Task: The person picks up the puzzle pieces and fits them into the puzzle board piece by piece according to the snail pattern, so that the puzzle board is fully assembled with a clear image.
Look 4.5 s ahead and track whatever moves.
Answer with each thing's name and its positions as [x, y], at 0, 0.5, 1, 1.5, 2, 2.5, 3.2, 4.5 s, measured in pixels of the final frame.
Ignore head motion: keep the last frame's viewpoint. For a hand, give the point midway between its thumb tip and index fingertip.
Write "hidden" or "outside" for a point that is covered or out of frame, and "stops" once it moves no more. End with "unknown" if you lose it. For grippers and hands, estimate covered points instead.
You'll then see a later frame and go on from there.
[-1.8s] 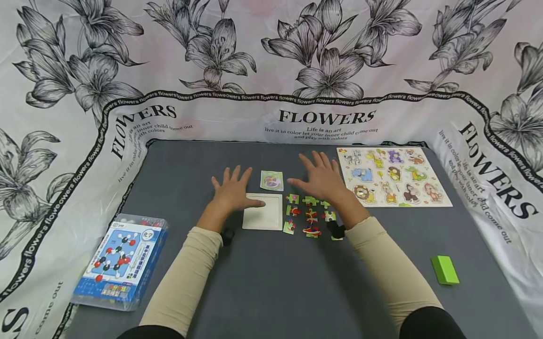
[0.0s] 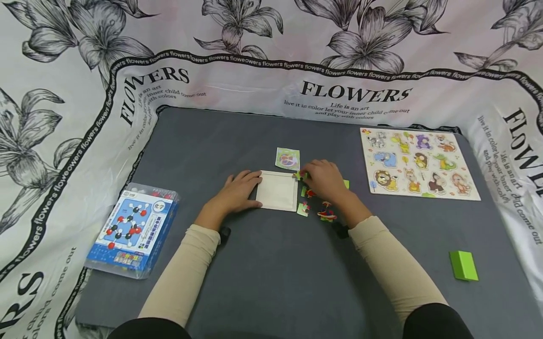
green and pink corner puzzle piece: [298, 176] [271, 179] stops
right hand: [306, 178] [278, 182] [275, 182] [276, 183] [275, 182] [275, 183] [273, 181] [335, 184]

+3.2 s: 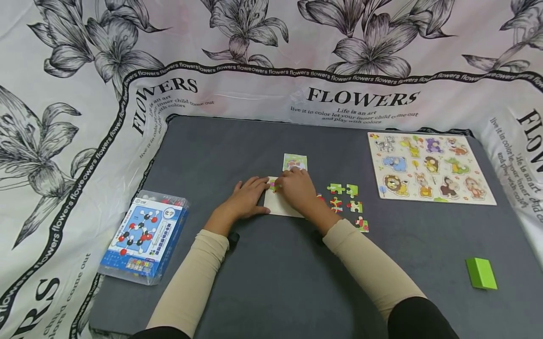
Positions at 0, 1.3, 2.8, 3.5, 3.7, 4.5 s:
green edge puzzle piece: [336, 188] [337, 189] [288, 186] stops
right hand: [280, 186] [342, 188] [291, 187] stops

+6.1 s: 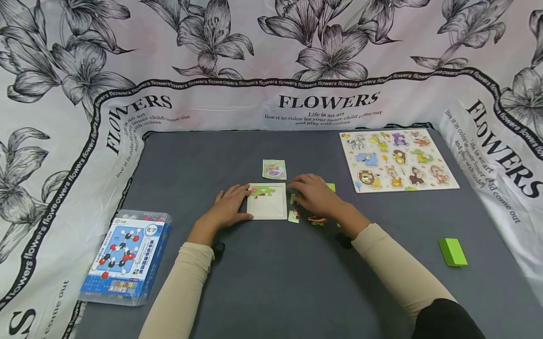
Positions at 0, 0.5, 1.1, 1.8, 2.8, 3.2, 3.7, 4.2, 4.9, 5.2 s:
green corner puzzle piece: [331, 187] [330, 188] [330, 188] [306, 188] [279, 191] stops
green and red edge puzzle piece: [294, 199] [294, 199] [294, 199] [294, 199] [294, 199] [294, 199] [294, 199] [296, 199] [291, 195] [267, 199]
right hand: [295, 193] [332, 188] [335, 189] [311, 188] [282, 193] [281, 193] [291, 194] [298, 200] [293, 196] [272, 198]

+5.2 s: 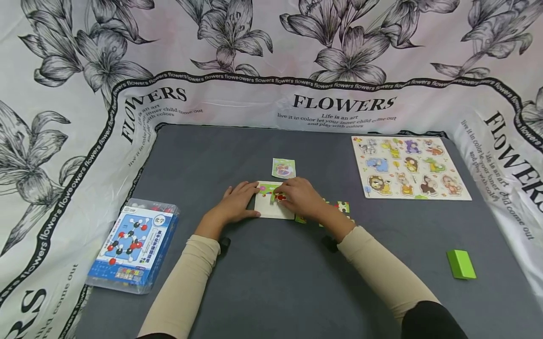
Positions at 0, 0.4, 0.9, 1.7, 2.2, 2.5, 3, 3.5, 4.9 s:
green and red edge puzzle piece: [277, 198] [266, 199] stops
red center puzzle piece: [324, 205] [324, 205] [324, 205] [324, 205] [324, 205] [324, 205] [325, 205] [325, 206] [276, 199]
right hand: [282, 197] [271, 198] [269, 198] [269, 198] [271, 200] [293, 196] [322, 204] [326, 206] [280, 201]

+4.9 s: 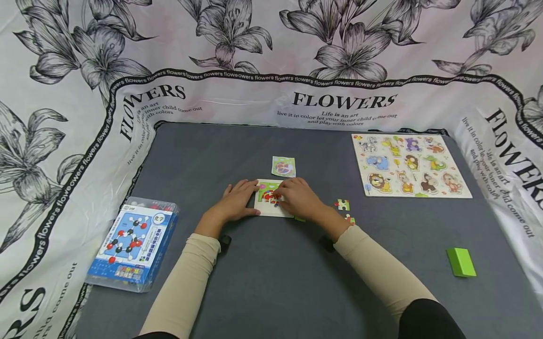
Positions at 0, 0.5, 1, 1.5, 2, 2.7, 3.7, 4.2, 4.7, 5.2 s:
green and white edge puzzle piece: hidden hidden hidden hidden [343, 204] [344, 204] [290, 199] stops
right hand: [280, 199] [278, 198] [284, 195] [312, 194] [342, 197] [349, 206] [298, 200] [290, 200] stops

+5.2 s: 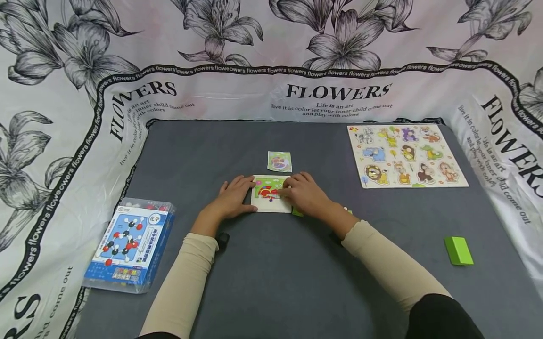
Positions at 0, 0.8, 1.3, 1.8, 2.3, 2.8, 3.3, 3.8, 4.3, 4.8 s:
green and cream corner puzzle piece: [298, 211] [298, 210] [298, 210] [298, 207] [273, 204] [261, 203] stops
right hand: [285, 196] [301, 204] [301, 210] [300, 207] [278, 205] [266, 205] [264, 206] [266, 206] [278, 205] [306, 208]

